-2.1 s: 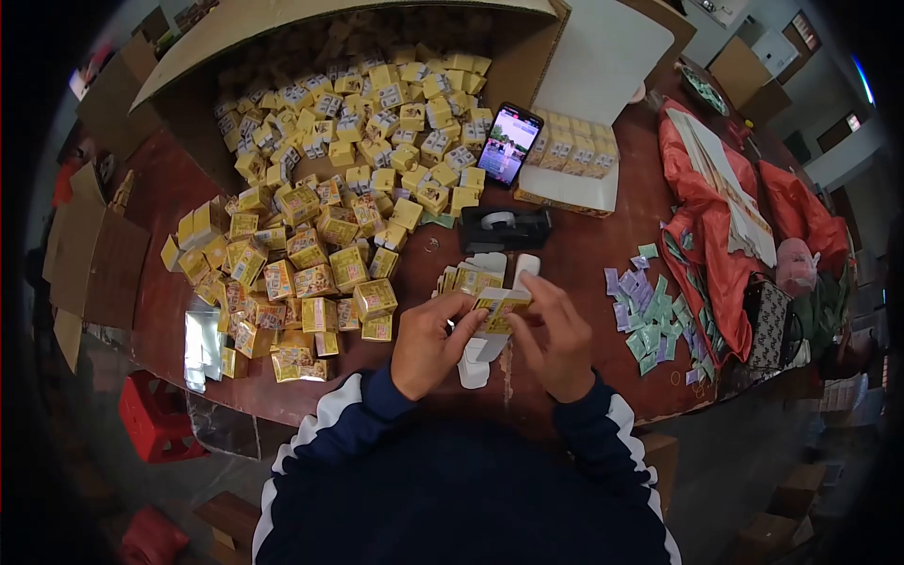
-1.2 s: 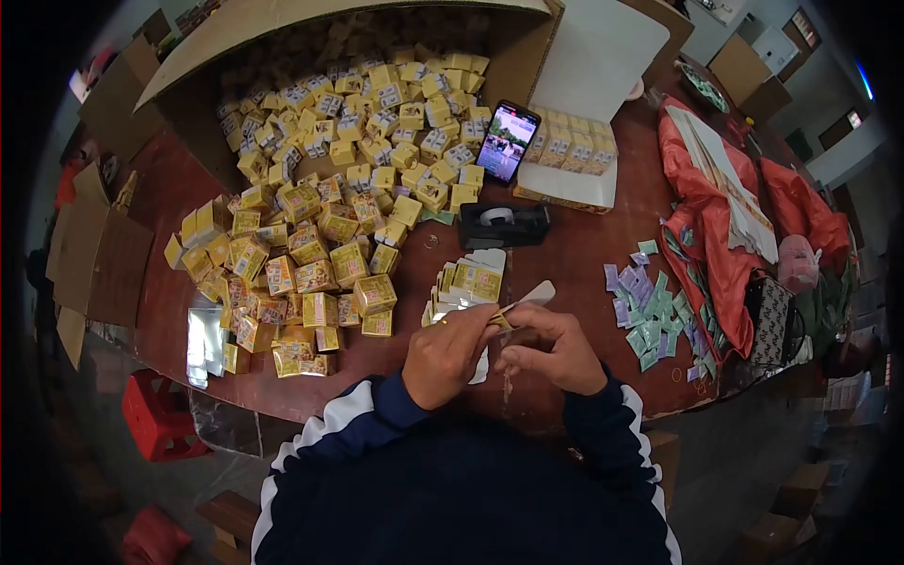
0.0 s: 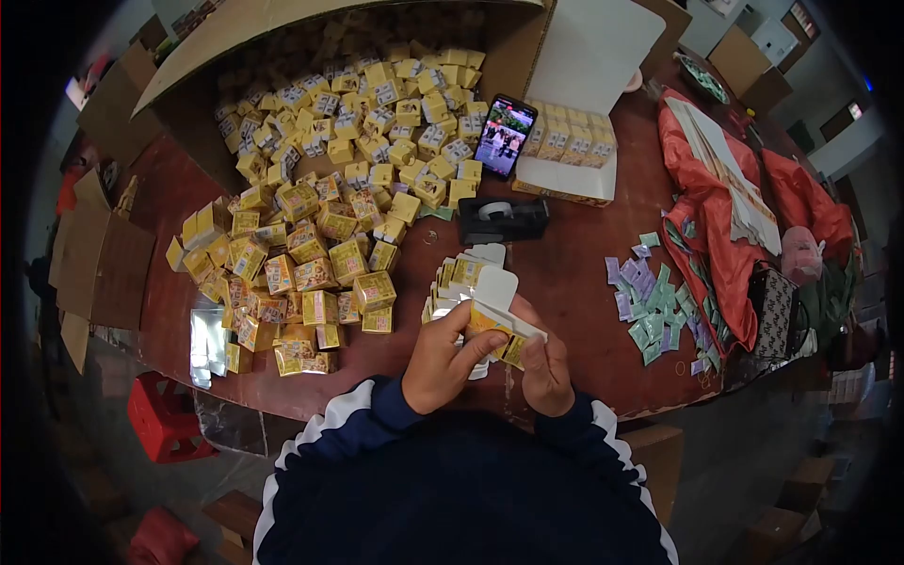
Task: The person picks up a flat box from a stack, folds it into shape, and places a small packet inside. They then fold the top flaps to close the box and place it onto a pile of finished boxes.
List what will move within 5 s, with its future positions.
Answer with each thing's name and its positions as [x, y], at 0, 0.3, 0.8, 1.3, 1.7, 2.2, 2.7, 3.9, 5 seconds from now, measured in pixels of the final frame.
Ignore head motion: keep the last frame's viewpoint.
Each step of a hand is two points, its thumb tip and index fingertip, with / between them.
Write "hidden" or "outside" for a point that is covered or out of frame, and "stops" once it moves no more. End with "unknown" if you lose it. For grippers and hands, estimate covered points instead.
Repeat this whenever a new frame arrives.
small yellow carton: [500, 332] [500, 315] [512, 316] [507, 342] [500, 340] [501, 330] [493, 329] [500, 345] [488, 327]
left hand: [506, 344]/[498, 308] [511, 345]/[483, 269] [507, 353]/[506, 291] [502, 361]/[512, 333] [496, 354]/[508, 333] [495, 345]/[495, 282] [501, 348]/[503, 283] [507, 371]/[511, 276] [488, 355]/[483, 285]
right hand: [530, 340]/[502, 291] [528, 325]/[511, 281] [518, 339]/[524, 283] [515, 341]/[511, 312] [513, 337]/[504, 312] [512, 330]/[509, 307] [508, 327]/[507, 307] [521, 362]/[505, 326] [604, 276]/[608, 270]

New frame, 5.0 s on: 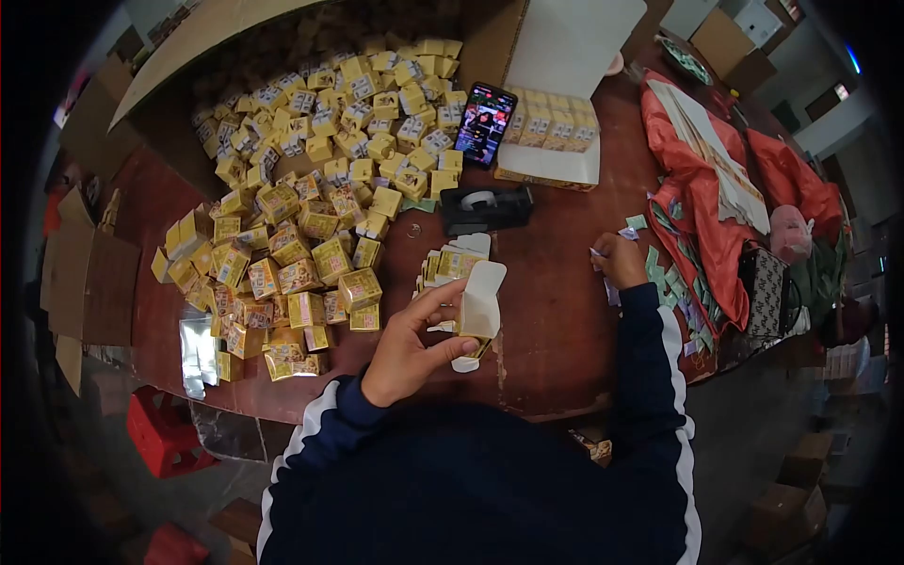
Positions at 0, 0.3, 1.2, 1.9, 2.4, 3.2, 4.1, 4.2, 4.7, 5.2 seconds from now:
small yellow carton: [476, 319] [473, 308] [492, 330] [481, 345] [473, 332] [483, 331] [499, 294] [492, 291] [245, 242] [432, 307]
left hand: [478, 348]/[469, 277] [477, 339]/[467, 275] [486, 355]/[483, 299] [487, 358]/[485, 327] [482, 348]/[459, 301] [489, 346]/[468, 305] [482, 327]/[470, 286] [476, 325]/[466, 287] [236, 272]/[222, 238] [421, 342]/[405, 273]
right hand: [592, 261]/[596, 254] [588, 252]/[592, 253] [497, 356]/[490, 288] [502, 340]/[480, 308] [483, 343]/[472, 315] [494, 337]/[482, 313] [521, 307]/[511, 269] [519, 303]/[508, 266] [539, 278]/[533, 245] [447, 339]/[447, 260]

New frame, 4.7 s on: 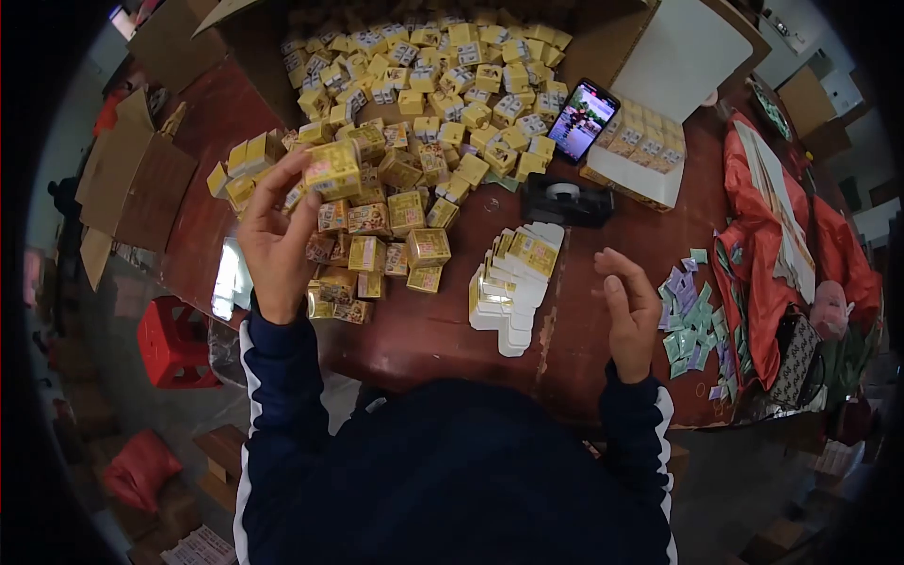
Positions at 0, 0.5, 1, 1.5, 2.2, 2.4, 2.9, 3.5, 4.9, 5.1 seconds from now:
small yellow carton: [332, 168] [520, 280] [517, 282] [516, 277] [521, 274] [524, 280] [521, 284] [523, 266] [292, 197] [292, 197]
small yellow carton: [533, 251] [533, 251] [533, 251] [533, 251] [533, 251] [533, 251] [533, 251] [533, 251] [543, 255] [549, 264]
left hand: [313, 196]/[307, 158] [504, 312]/[506, 238] [524, 290]/[533, 235] [520, 278]/[526, 235] [524, 288]/[529, 241] [519, 278]/[526, 233] [517, 260]/[531, 219] [523, 270]/[535, 219] [509, 281]/[506, 258] [534, 270]/[532, 266]
right hand: [613, 281]/[614, 248] [524, 316]/[546, 237] [534, 289]/[540, 236] [536, 277]/[539, 233] [534, 279]/[541, 233] [530, 284]/[541, 237] [531, 277]/[536, 242] [535, 274]/[540, 240] [559, 264]/[560, 276] [567, 277]/[566, 286]

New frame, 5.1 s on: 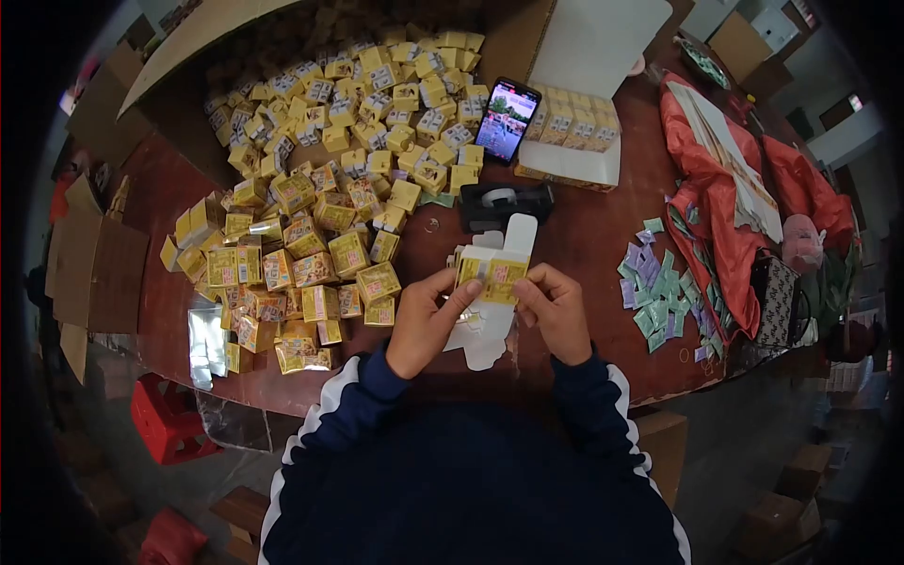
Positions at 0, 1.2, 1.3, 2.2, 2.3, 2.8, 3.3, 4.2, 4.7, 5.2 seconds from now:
small yellow carton: [492, 278] [496, 323] [483, 331] [495, 305] [496, 309] [491, 335] [479, 351] [482, 325] [482, 320] [485, 310]
left hand: [478, 286]/[478, 282] [496, 344]/[497, 291] [493, 361]/[494, 304] [503, 338]/[471, 254] [499, 336]/[462, 254] [479, 338]/[485, 298] [474, 345]/[484, 327] [482, 329]/[459, 287] [488, 345]/[481, 290] [492, 332]/[481, 277]
right hand: [515, 285]/[516, 293] [506, 366]/[495, 339] [507, 381]/[496, 356] [513, 330]/[522, 263] [508, 335]/[512, 271] [505, 336]/[496, 284] [499, 341]/[483, 312] [491, 322]/[482, 302] [497, 312]/[490, 299] [498, 307]/[492, 286]

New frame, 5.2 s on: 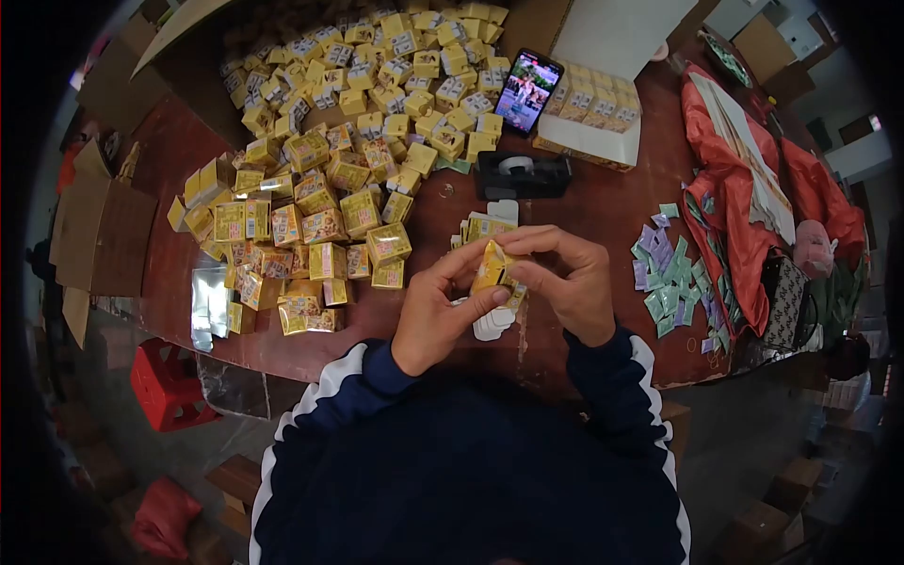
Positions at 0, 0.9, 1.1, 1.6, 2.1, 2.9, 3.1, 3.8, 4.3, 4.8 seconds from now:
small yellow carton: [499, 273] [505, 281] [502, 279] [495, 277] [506, 271] [478, 286] [476, 284] [476, 282] [489, 277] [496, 267]
left hand: [505, 296]/[496, 239] [505, 296]/[497, 243] [506, 295]/[499, 238] [504, 295]/[495, 239] [498, 296]/[469, 229] [471, 284]/[498, 254] [467, 277]/[496, 250] [471, 268]/[496, 253] [474, 272]/[503, 256] [521, 299]/[486, 219]
right hand: [513, 270]/[508, 247] [519, 265]/[513, 252] [521, 268]/[512, 252] [516, 290]/[510, 265] [531, 300]/[531, 258] [504, 317]/[502, 283] [506, 316]/[502, 282] [501, 305]/[497, 278] [511, 305]/[513, 273] [552, 283]/[536, 237]

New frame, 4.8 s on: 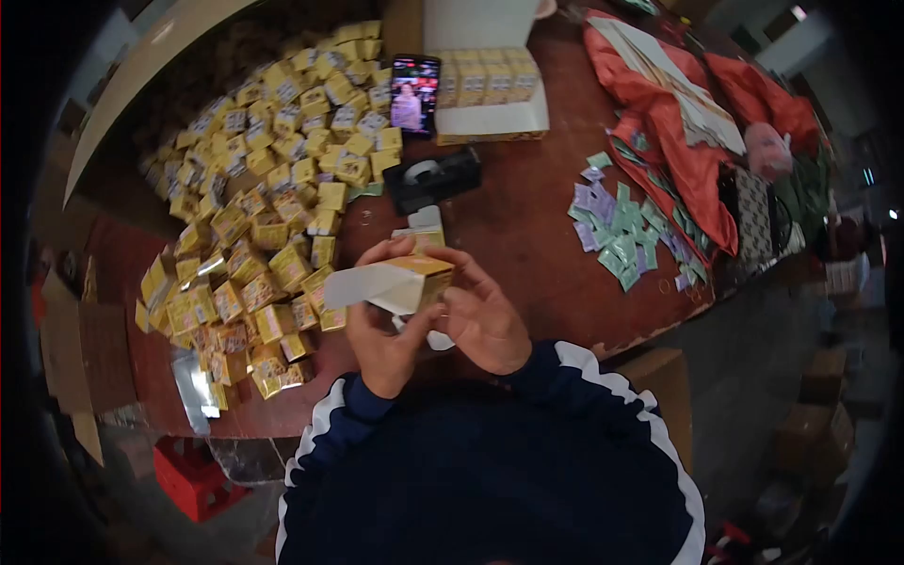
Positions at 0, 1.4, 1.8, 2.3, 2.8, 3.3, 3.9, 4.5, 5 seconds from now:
small yellow carton: [410, 284] [420, 290] [422, 283] [439, 308] [439, 320] [424, 302] [423, 296] [415, 300] [410, 280]
small purple packet: hidden [433, 269] [428, 284] [439, 308] hidden hidden hidden hidden hidden
left hand: [443, 308]/[387, 242] [432, 320]/[407, 266] [430, 321]/[395, 255] [442, 341]/[439, 291] [436, 332]/[441, 288] [425, 322]/[395, 249] [428, 316]/[403, 251] [418, 312]/[416, 295] [421, 310]/[403, 276]
right hand: [468, 283]/[444, 241] [458, 268]/[449, 259] [456, 300]/[431, 258] [445, 324]/[424, 268] [433, 318]/[421, 285] [431, 315]/[423, 288] [436, 288]/[424, 275] [432, 304]/[419, 290] [436, 298]/[423, 261]

